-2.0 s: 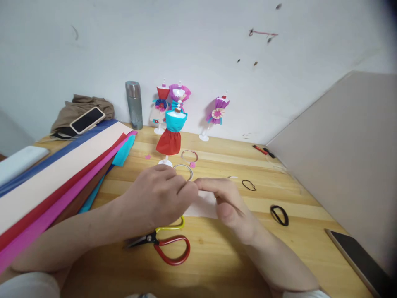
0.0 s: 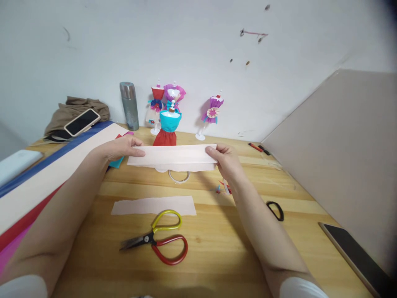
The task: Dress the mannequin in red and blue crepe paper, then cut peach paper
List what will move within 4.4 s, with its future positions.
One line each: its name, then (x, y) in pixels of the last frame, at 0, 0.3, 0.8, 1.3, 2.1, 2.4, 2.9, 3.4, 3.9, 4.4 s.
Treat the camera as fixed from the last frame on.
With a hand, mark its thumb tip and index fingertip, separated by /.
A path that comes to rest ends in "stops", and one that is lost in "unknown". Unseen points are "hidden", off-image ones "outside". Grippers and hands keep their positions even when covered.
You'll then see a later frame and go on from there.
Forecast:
wide peach crepe paper strip: (172, 157) (170, 158) (166, 161) (161, 162) (158, 166) (159, 165) (159, 161) (159, 157) stops
left hand: (146, 157)/(141, 156) (145, 156)/(139, 155) (139, 155)/(133, 158) (131, 158)/(127, 160) (132, 160)/(128, 163) (133, 160)/(129, 163) (131, 152)/(128, 154) (131, 146)/(132, 148) stops
right hand: (204, 148)/(205, 152) (202, 150)/(203, 155) (195, 156)/(197, 160) (193, 158)/(195, 162) (191, 161)/(196, 167) (190, 161)/(196, 167) (191, 159)/(196, 164) (190, 159)/(197, 165) (191, 159)/(194, 161) (190, 158)/(195, 161)

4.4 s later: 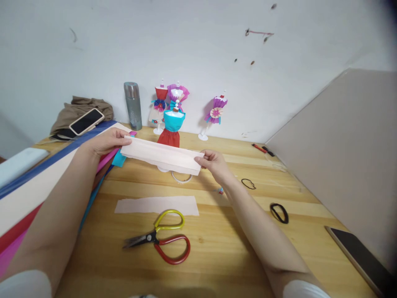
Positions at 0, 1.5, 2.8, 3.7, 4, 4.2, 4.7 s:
wide peach crepe paper strip: (162, 155) (167, 151) (175, 146) (177, 140) (176, 141) (174, 149) (170, 158)
left hand: (135, 144)/(137, 145) (138, 140)/(137, 139) (142, 138)/(140, 143) (145, 130)/(144, 134) (145, 134)/(143, 137) (143, 140)/(138, 145) (138, 153)/(128, 157)
right hand: (193, 158)/(198, 161) (196, 157)/(200, 157) (211, 141)/(211, 146) (209, 137)/(209, 139) (210, 140)/(209, 143) (209, 145)/(209, 149) (207, 153)/(208, 158)

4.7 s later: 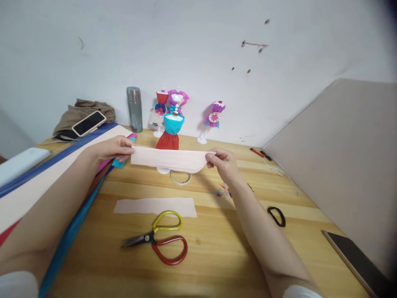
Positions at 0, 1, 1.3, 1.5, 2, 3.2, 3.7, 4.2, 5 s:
wide peach crepe paper strip: (169, 159) (171, 178) (180, 164) (180, 163) (185, 167) (189, 168) (184, 185) (185, 182) (181, 186)
left hand: (139, 154)/(129, 158) (178, 167)/(169, 172) (176, 154)/(170, 161) (177, 153)/(172, 160) (184, 164)/(176, 166) (183, 163)/(181, 169) (185, 162)/(180, 166) unknown
right hand: (205, 155)/(206, 160) (204, 160)/(206, 164) (215, 159)/(199, 167) (192, 186)/(175, 174) (189, 167)/(190, 169) (199, 164)/(198, 150) (199, 164)/(191, 165) (193, 163)/(196, 169) (186, 173)/(188, 175)

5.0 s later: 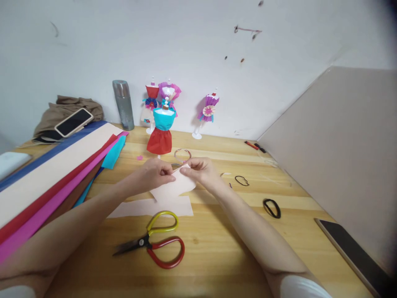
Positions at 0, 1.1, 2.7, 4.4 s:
wide peach crepe paper strip: (174, 186) (167, 176) (109, 185) (109, 185)
narrow peach crepe paper strip: (151, 208) (151, 208) (164, 196) (167, 215)
left hand: (173, 178)/(167, 182) (170, 173)/(159, 177) (169, 193)/(166, 190) unknown
right hand: (179, 172)/(181, 174) (177, 170)/(178, 170) (180, 187)/(179, 191) (192, 192)/(186, 192)

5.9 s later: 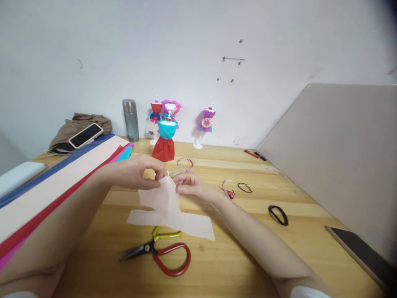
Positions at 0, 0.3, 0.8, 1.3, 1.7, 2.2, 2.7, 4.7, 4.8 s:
wide peach crepe paper strip: (160, 195) (158, 186) (163, 154) (160, 148) (161, 148) (165, 168) (177, 151) (157, 176) (153, 173)
left hand: (161, 182)/(152, 181) (150, 175)/(159, 167) (138, 150)/(135, 151) (139, 143)/(137, 143) (140, 144)/(138, 145) (168, 165)/(165, 165) (173, 145)/(170, 151) (156, 172)/(161, 169) (154, 171)/(154, 167)
right hand: (176, 191)/(169, 190) (178, 184)/(183, 185) (189, 155)/(190, 155) (188, 148)/(188, 147) (190, 148)/(188, 145) (184, 156)/(182, 153) (181, 173)/(176, 162) (177, 185)/(177, 185) (179, 178)/(177, 178)

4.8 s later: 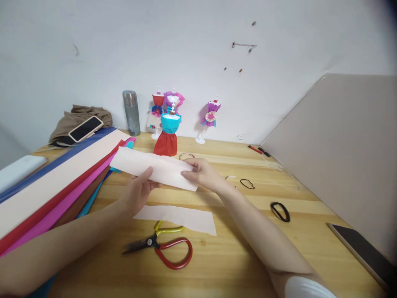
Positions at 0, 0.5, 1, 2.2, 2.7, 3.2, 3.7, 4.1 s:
wide peach crepe paper strip: (156, 169) (161, 166) (160, 159) (156, 163) (155, 158) (153, 160) (157, 164) (158, 166)
left hand: (156, 166)/(156, 162) (153, 156)/(155, 151) (142, 154)/(144, 145) (126, 141)/(122, 141) (127, 144)/(121, 143) (126, 145)/(120, 144) (128, 150)/(126, 147) (129, 154)/(128, 151)
right hand: (181, 174)/(179, 174) (185, 171)/(172, 159) (187, 162)/(186, 156) (196, 167)/(184, 169) (187, 165)/(186, 158) (188, 163)/(185, 158) (190, 166)/(183, 162) (193, 166)/(184, 165)

